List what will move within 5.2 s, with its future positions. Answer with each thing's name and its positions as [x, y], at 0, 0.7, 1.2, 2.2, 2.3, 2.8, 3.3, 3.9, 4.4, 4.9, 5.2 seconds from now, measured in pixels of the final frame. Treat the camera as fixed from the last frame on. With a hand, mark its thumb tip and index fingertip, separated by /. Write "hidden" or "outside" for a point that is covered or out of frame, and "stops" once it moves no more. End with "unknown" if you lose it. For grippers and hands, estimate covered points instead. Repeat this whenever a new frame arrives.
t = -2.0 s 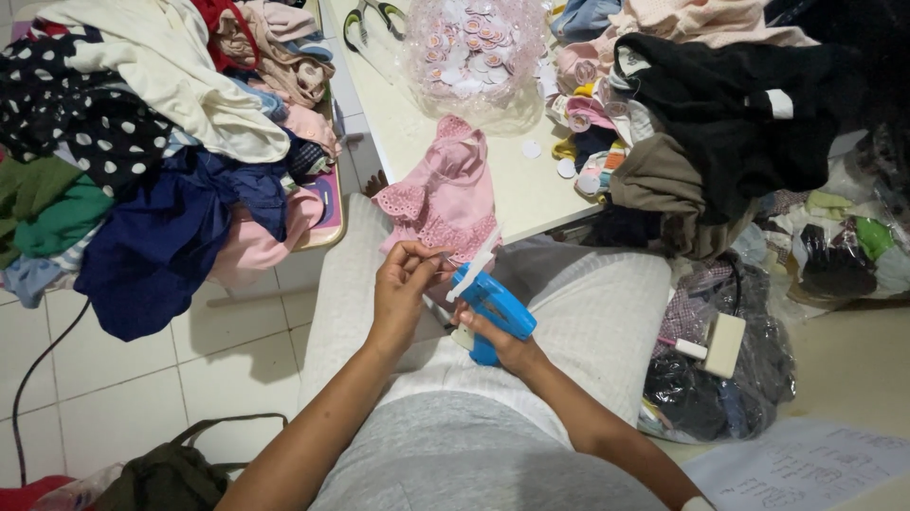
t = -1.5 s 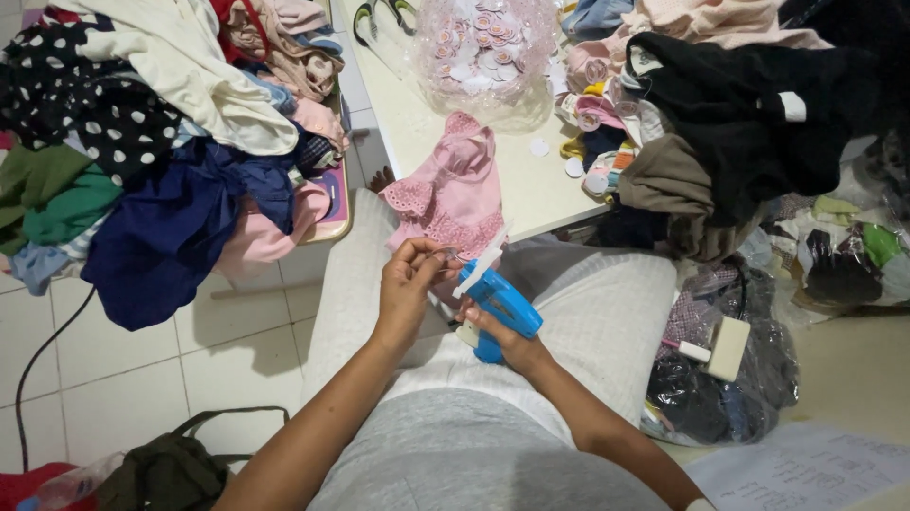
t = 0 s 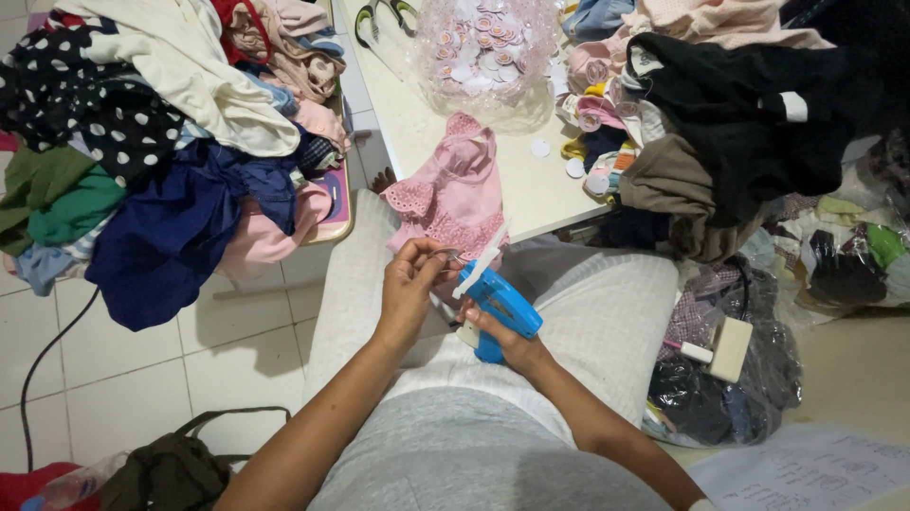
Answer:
blue tagging gun: [502, 302] [502, 303] [499, 304] [490, 304] [478, 304] [458, 314] stops
small round paper tag: [448, 254] [448, 254] [453, 258] hidden hidden [445, 273] stops
right hand: [466, 313]/[462, 317] [466, 311]/[462, 315] [462, 312]/[463, 307] [456, 317]/[458, 312] [448, 322]/[451, 315] [438, 341]/[447, 322] stops

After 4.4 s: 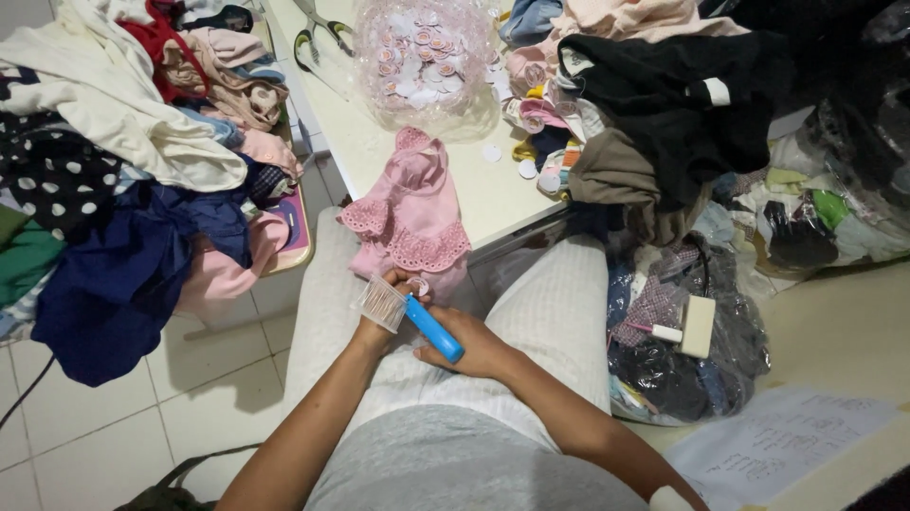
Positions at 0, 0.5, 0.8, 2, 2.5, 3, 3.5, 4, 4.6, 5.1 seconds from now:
blue tagging gun: [434, 329] [433, 328] [433, 328] [433, 328] [433, 328] [432, 327] [464, 301] stops
small round paper tag: [418, 285] [418, 284] [417, 284] [418, 284] [417, 285] [417, 284] [400, 263] [417, 253] [416, 255] [409, 256]
left hand: [412, 275]/[413, 264] [410, 278]/[411, 267] [411, 278]/[412, 266] [412, 278]/[412, 267] [412, 278]/[412, 268] [413, 280]/[413, 269] [398, 270]/[399, 260] [408, 257]/[401, 248] [402, 255]/[401, 247] [411, 260]/[405, 242]
right hand: [419, 354]/[428, 336] [418, 353]/[428, 334] [417, 354]/[427, 335] [418, 352]/[428, 335] [418, 352]/[425, 334] [418, 352]/[426, 331] [430, 319]/[432, 312] [454, 307]/[440, 307] [447, 308]/[438, 308] [443, 308]/[436, 307]

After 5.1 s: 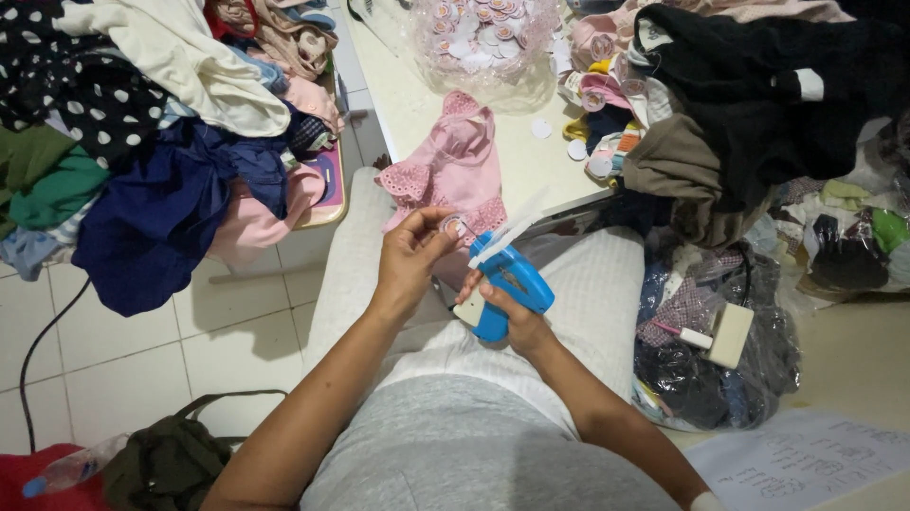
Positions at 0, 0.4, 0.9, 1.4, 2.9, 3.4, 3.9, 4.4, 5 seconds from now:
blue tagging gun: [512, 278] [508, 281] [496, 290] [502, 302] [493, 294] stops
small round paper tag: [454, 227] [453, 228] [455, 238] [458, 247] [441, 244] [445, 248] stops
left hand: [455, 231]/[450, 212] [454, 235]/[447, 220] [453, 239]/[448, 230] [453, 248]/[457, 242] [436, 242]/[430, 234] [438, 249]/[440, 239] stops
right hand: [483, 285]/[474, 283] [474, 290]/[469, 290] [461, 299]/[465, 296] [469, 301]/[472, 304] [459, 303]/[463, 302] stops

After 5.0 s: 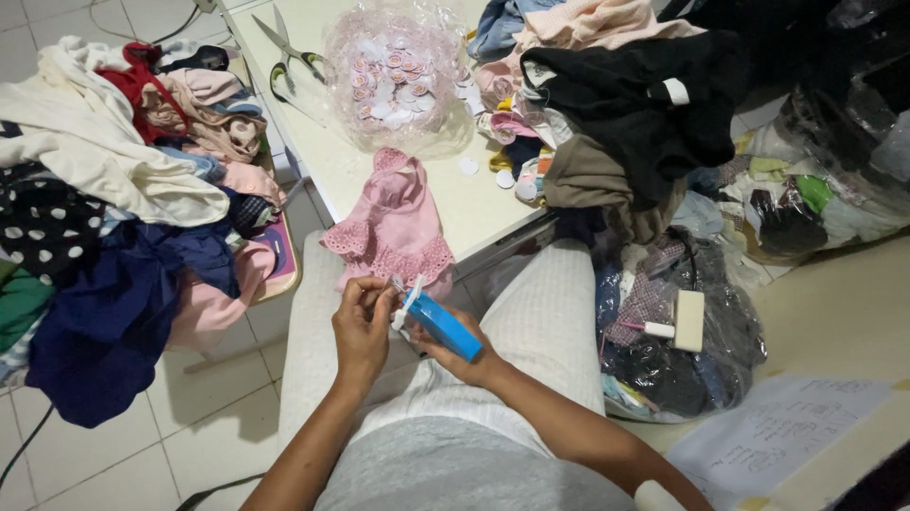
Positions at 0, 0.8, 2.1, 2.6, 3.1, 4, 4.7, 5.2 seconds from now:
blue tagging gun: [444, 325] [442, 324] [440, 326] [440, 327] [439, 327] [467, 302] [500, 264] [449, 313]
right hand: [414, 340]/[417, 337] [412, 340]/[416, 340] [413, 345]/[414, 342] [412, 346]/[415, 343] [412, 345]/[415, 341] [439, 304]/[440, 301] [474, 264]/[468, 267] [424, 336]/[423, 334]

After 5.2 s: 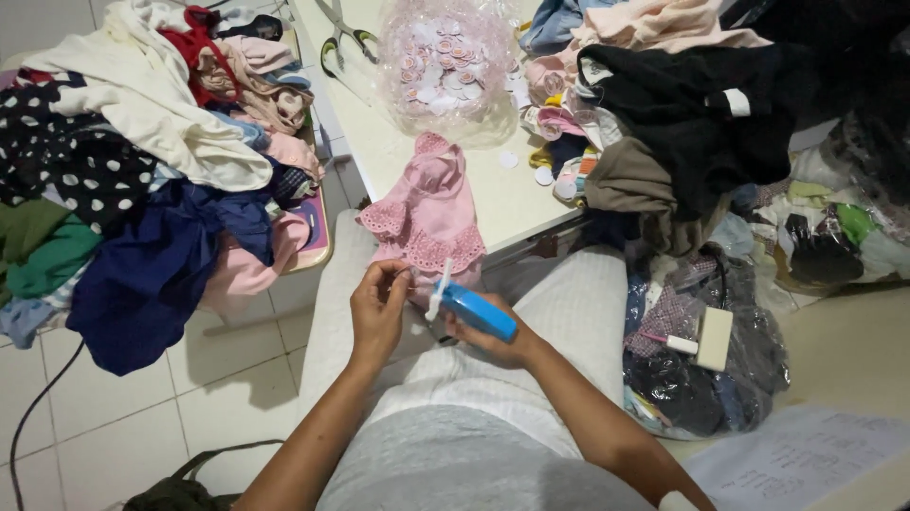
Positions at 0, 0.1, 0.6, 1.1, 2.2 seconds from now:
blue tagging gun: [478, 309] [479, 307] [474, 310] [474, 311] [463, 331]
left hand: [407, 274]/[409, 269] [409, 276]/[411, 271] [416, 281]/[417, 275] [415, 283]/[417, 277] [420, 296]/[419, 284]
right hand: [451, 330]/[449, 328] [449, 326]/[451, 322] [447, 328]/[451, 329] [449, 328]/[453, 329] [445, 355]/[435, 306]

